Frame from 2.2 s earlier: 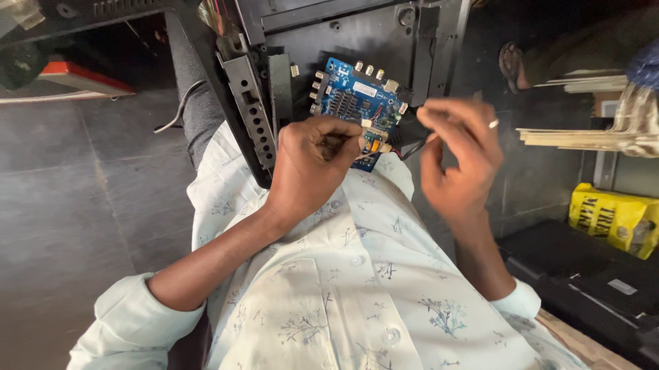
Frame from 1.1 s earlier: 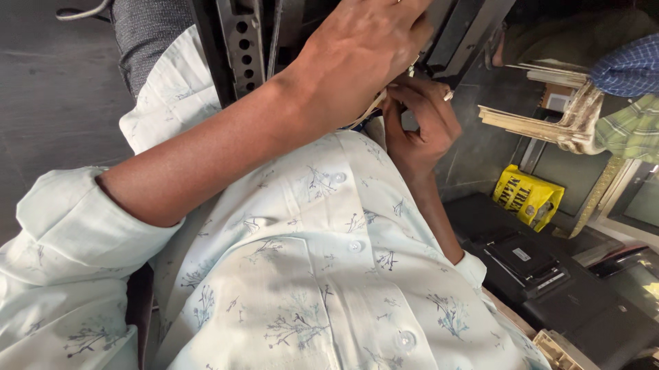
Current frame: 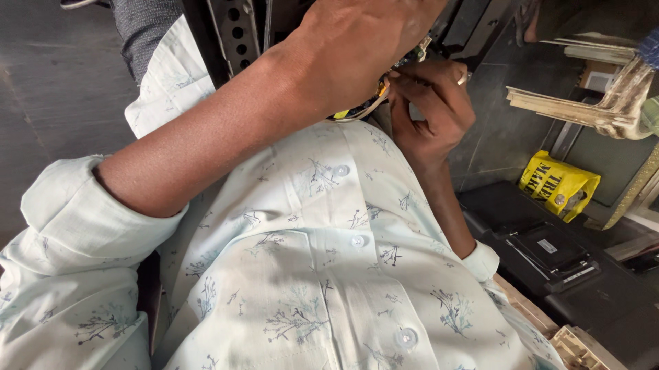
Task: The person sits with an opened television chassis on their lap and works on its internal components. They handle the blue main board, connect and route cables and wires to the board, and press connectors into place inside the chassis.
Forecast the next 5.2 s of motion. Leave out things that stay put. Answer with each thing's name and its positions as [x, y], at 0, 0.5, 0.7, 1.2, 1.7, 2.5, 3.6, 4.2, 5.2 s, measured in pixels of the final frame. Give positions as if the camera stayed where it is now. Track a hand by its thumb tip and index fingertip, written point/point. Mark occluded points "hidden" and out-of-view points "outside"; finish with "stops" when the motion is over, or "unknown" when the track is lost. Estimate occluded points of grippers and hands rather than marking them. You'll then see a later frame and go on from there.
beige wires with connector: [371, 107] [373, 106] [374, 108] [369, 111] [370, 111] [367, 117] [364, 122] [367, 117] [366, 115]
left hand: [408, 27]/[432, 3] [391, 30]/[421, 3] unknown
right hand: [392, 82]/[395, 80] [395, 88]/[393, 76] [393, 82]/[400, 72] [387, 91]/[391, 77] [392, 99]/[397, 83] [383, 109]/[392, 97] [374, 116]/[389, 111] [383, 111]/[393, 107] [379, 107]/[392, 95]

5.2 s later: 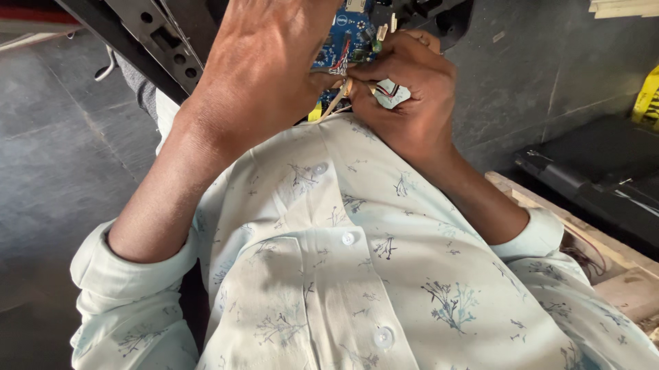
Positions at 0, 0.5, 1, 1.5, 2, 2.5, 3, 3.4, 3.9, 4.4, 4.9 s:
blue main circuit board: [343, 43] [348, 46] [349, 47] [352, 48] [341, 46] [336, 65] [338, 73] [346, 72] [340, 66] [340, 65] [328, 53]
beige wires with connector: [336, 101] [335, 100] [333, 100] [341, 93] [325, 103] [331, 104] [333, 108] [333, 106] [329, 105] [330, 102] [309, 97]
right hand: [349, 88]/[356, 73] [349, 82]/[357, 75] [349, 78]/[355, 73] [352, 84]/[352, 74] [340, 84]/[385, 19] [340, 104]/[362, 58] [338, 107]/[355, 64] [338, 103]/[354, 65] [334, 100]/[349, 55] [333, 94]/[347, 53] [361, 97]/[360, 32]

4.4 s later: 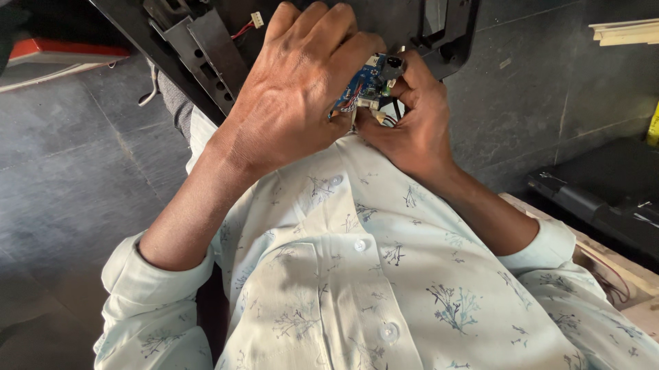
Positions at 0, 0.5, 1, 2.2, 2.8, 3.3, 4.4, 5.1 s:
blue main circuit board: [364, 84] [356, 73] [363, 78] [416, 67] [428, 22] outside outside [360, 6]
black power cord: [396, 110] [396, 110] [396, 110] [396, 110] [396, 110] [396, 110] [396, 110] [388, 127]
beige wires with connector: [353, 117] [335, 112] [335, 112] [335, 112] [335, 112] [334, 73] [304, 105] [304, 105]
left hand: [341, 108]/[367, 55] [340, 87]/[369, 14] [345, 49]/[372, 28] [412, 92]/[432, 94] [344, 60]/outside [339, 35]/[345, 20] outside [300, 8]/[328, 2]
right hand: [356, 110]/[370, 74] [382, 113]/[382, 56] [410, 99]/[402, 73] [393, 135]/[407, 67] [369, 103]/outside [350, 80]/outside [431, 15]/outside [409, 168]/[409, 146]

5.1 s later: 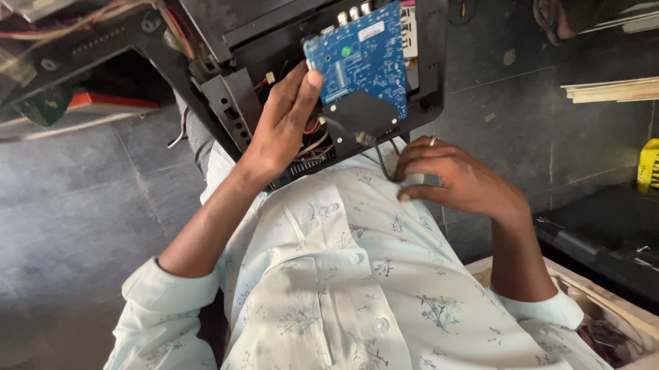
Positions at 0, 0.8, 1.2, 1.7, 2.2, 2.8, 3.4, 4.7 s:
blue main circuit board: [358, 74] [358, 72] [361, 74] [356, 71] [350, 80] [343, 80] stops
black power cord: [383, 164] [381, 164] [332, 197] [322, 179] [376, 93] [415, 38] [405, 58] [404, 76]
black perforated brackets: [233, 105] [233, 105] [233, 105] [233, 105] [233, 105] [233, 105] [243, 105] [230, 132]
left hand: [314, 75]/[335, 71] [312, 77]/[331, 74] [302, 76]/[318, 67] [293, 77]/[302, 55] [308, 97]/[306, 83] [281, 156]/[279, 144] [281, 121]/[198, 75] [257, 136]/[201, 92]
right hand: [403, 199]/[402, 181] [415, 205]/[413, 214] [359, 269]/[360, 245] [357, 243]/[333, 206] [426, 124]/[389, 126] [512, 63]/[461, 82] [469, 62]/[453, 71] [276, 148]/[282, 132]

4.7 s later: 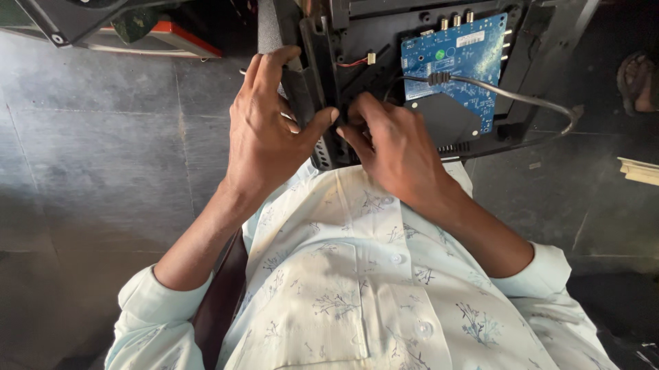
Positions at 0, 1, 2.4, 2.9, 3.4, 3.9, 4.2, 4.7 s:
black perforated brackets: [311, 101] [295, 103] [272, 57] hidden hidden hidden hidden hidden
left hand: [331, 113]/[295, 53] [331, 119]/[288, 54] [327, 34]/outside unknown
right hand: [343, 130]/[355, 116] [359, 119]/[349, 109] [322, 106]/outside unknown

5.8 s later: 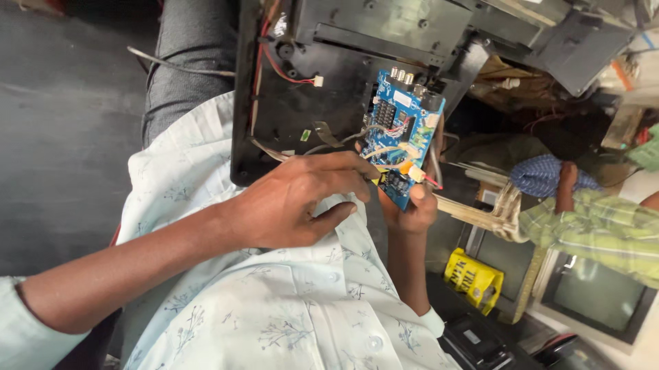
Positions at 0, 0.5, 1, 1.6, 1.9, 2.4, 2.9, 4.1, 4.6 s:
blue main circuit board: [404, 136] [393, 134] [390, 131] [391, 117] [385, 114] [385, 103] [393, 100] [421, 111] [416, 110]
red wire with white connector: [299, 81] [299, 81] [299, 81] [299, 81] [303, 77] [304, 82] [317, 89] [349, 87] [306, 93]
beige wires with connector: [379, 158] [321, 160] stops
left hand: [348, 212]/[365, 198] [312, 153]/[322, 141] [279, 105]/[285, 91] [248, 77]/[251, 56] [271, 105]/[284, 73] [276, 99]/[283, 79] [301, 100]/[317, 88] [344, 96]/[352, 87] [308, 126]/[336, 93]
right hand: [418, 192]/[429, 123] [431, 176]/[408, 134] [420, 187]/[399, 126] [347, 169]/[435, 130] [338, 157]/[430, 122] [327, 142]/[425, 109] [319, 137]/[420, 98] [352, 148]/[440, 125] [343, 142]/[435, 117]

